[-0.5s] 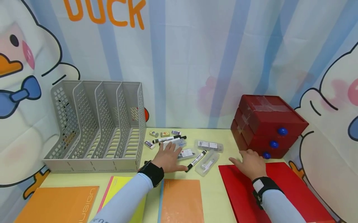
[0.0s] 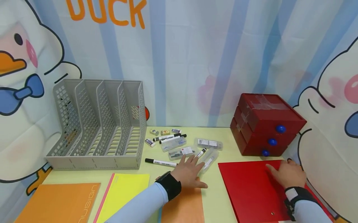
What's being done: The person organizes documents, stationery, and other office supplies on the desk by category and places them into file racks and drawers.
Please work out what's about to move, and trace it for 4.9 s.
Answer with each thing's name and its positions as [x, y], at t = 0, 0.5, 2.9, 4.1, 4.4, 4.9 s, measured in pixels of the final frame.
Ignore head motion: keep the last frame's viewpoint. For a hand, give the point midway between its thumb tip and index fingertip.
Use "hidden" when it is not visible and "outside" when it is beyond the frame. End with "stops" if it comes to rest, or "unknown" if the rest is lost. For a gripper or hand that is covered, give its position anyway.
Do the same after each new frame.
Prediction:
red clip file: [268, 191] [268, 191] [231, 165] [193, 131] [196, 133] [188, 130]
left hand: [203, 169] [217, 190] [193, 146] [154, 125] [159, 126] [190, 148]
right hand: [267, 162] [277, 174] [265, 161] [228, 144] [230, 142] [224, 139]

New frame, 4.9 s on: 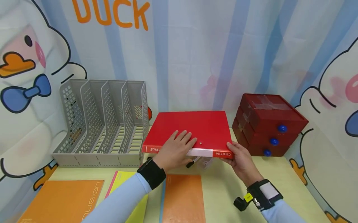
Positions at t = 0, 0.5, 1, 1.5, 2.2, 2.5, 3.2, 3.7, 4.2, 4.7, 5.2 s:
red clip file: [189, 128] [188, 123] [172, 108] [110, 79] [54, 78] [79, 86] [101, 110] [99, 109] [86, 115] stops
left hand: [192, 147] [190, 136] [162, 114] [106, 98] [65, 95] [81, 100] [97, 121] [94, 124] [105, 120] [167, 149] [168, 187]
right hand: [225, 138] [225, 131] [219, 143] [216, 152] [215, 162] [216, 163] [215, 165] [214, 165] [209, 167] [202, 174] [198, 185]

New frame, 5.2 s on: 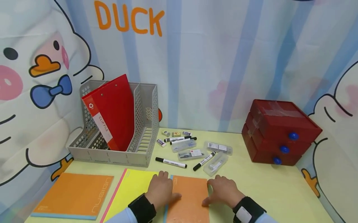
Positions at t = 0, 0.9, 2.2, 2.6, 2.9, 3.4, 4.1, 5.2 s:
orange notebook with blue spine: [189, 202] [189, 199] [184, 159] [153, 126] [128, 114] [132, 115] [138, 120] [138, 122]
left hand: [175, 187] [179, 176] [173, 145] [144, 122] [122, 113] [130, 115] [137, 120] [134, 138]
right hand: [204, 188] [206, 191] [204, 155] [204, 157] [204, 160] [206, 166] [218, 173] [217, 175]

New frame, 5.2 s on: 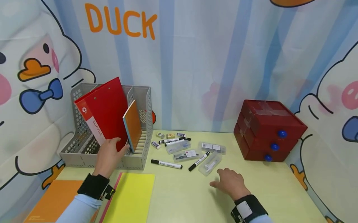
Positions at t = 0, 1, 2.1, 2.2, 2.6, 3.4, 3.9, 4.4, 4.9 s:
yellow notebook with pink spine: [130, 199] [130, 199] [146, 194] [150, 190] [173, 171] [182, 171] [178, 161] [144, 119] [125, 111]
left hand: [128, 141] [131, 183] [148, 170] [152, 165] [161, 153] [168, 156] [165, 150] [133, 121] [119, 115]
right hand: [212, 174] [206, 183] [203, 178] [203, 177] [192, 176] [195, 168] [201, 169] [208, 175] [208, 177]

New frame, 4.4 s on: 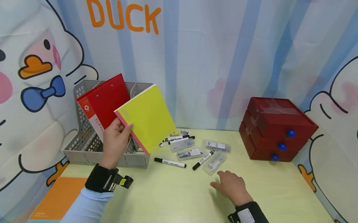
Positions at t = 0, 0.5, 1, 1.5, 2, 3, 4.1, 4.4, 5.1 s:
yellow notebook with pink spine: [147, 118] [127, 109] [136, 116] [136, 123] [136, 122] [139, 124] stops
orange notebook with blue spine: [60, 198] [60, 198] [60, 198] [60, 198] [60, 198] [60, 198] [89, 201] [93, 201] [110, 194]
left hand: [136, 119] [122, 113] [133, 118] [133, 124] [133, 127] [134, 132] unknown

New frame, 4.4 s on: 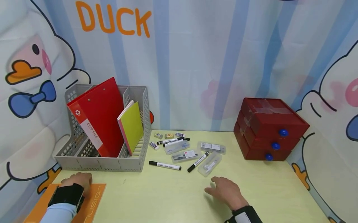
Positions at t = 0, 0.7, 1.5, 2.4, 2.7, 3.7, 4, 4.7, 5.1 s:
orange notebook with blue spine: [84, 208] [100, 200] [129, 195] [133, 203] [148, 197] [185, 155] [186, 150] [165, 134] [127, 113]
left hand: [96, 183] [116, 176] [144, 164] [149, 179] [161, 171] [161, 160] [175, 170] [159, 139] [128, 123]

